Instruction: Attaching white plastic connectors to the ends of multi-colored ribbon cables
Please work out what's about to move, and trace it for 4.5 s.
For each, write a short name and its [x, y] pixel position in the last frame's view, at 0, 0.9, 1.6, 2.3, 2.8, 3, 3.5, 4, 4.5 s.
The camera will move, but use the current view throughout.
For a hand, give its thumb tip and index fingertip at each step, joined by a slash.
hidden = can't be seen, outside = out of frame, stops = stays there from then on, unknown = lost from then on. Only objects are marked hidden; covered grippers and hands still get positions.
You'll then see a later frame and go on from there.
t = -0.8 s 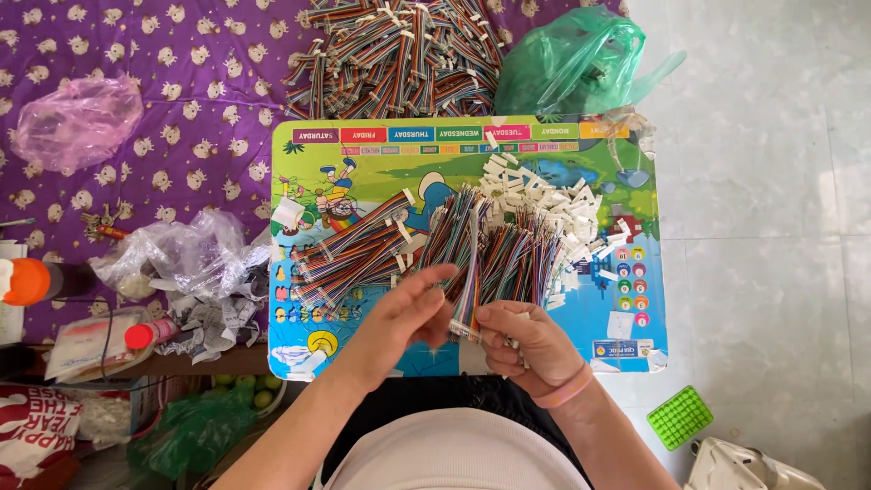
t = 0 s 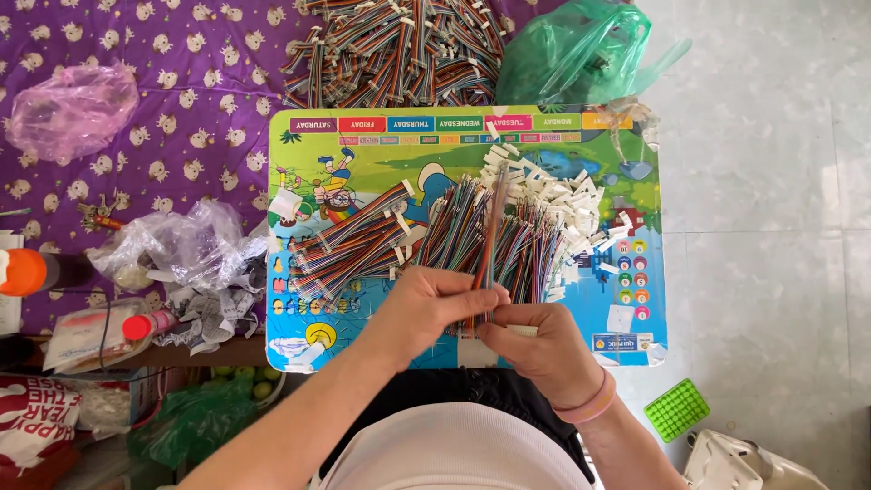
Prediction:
multi-colored ribbon cable: [489, 248] [449, 339] [424, 348] [422, 330] [420, 340] [415, 341] [401, 336] stops
white plastic connector: hidden hidden hidden hidden [481, 283] [476, 284] [485, 302] [491, 319] [490, 318]
handful of white plastic connectors: hidden hidden hidden [523, 307] [516, 318] [516, 321] [535, 314] [545, 328] [546, 331]
left hand: [498, 299]/[509, 293] [493, 294]/[496, 297] [488, 304]/[483, 307] [475, 289]/[483, 295] [474, 312]/[481, 315] [473, 310]/[480, 315] [469, 332]/[466, 341] stops
right hand: [480, 327]/[493, 348] [508, 249]/[503, 284] [497, 262]/[489, 275] [523, 245]/[477, 257] [491, 279]/[474, 262] [487, 277]/[461, 267] [494, 314]/[482, 297] [503, 331]/[490, 312] [501, 329]/[490, 310]

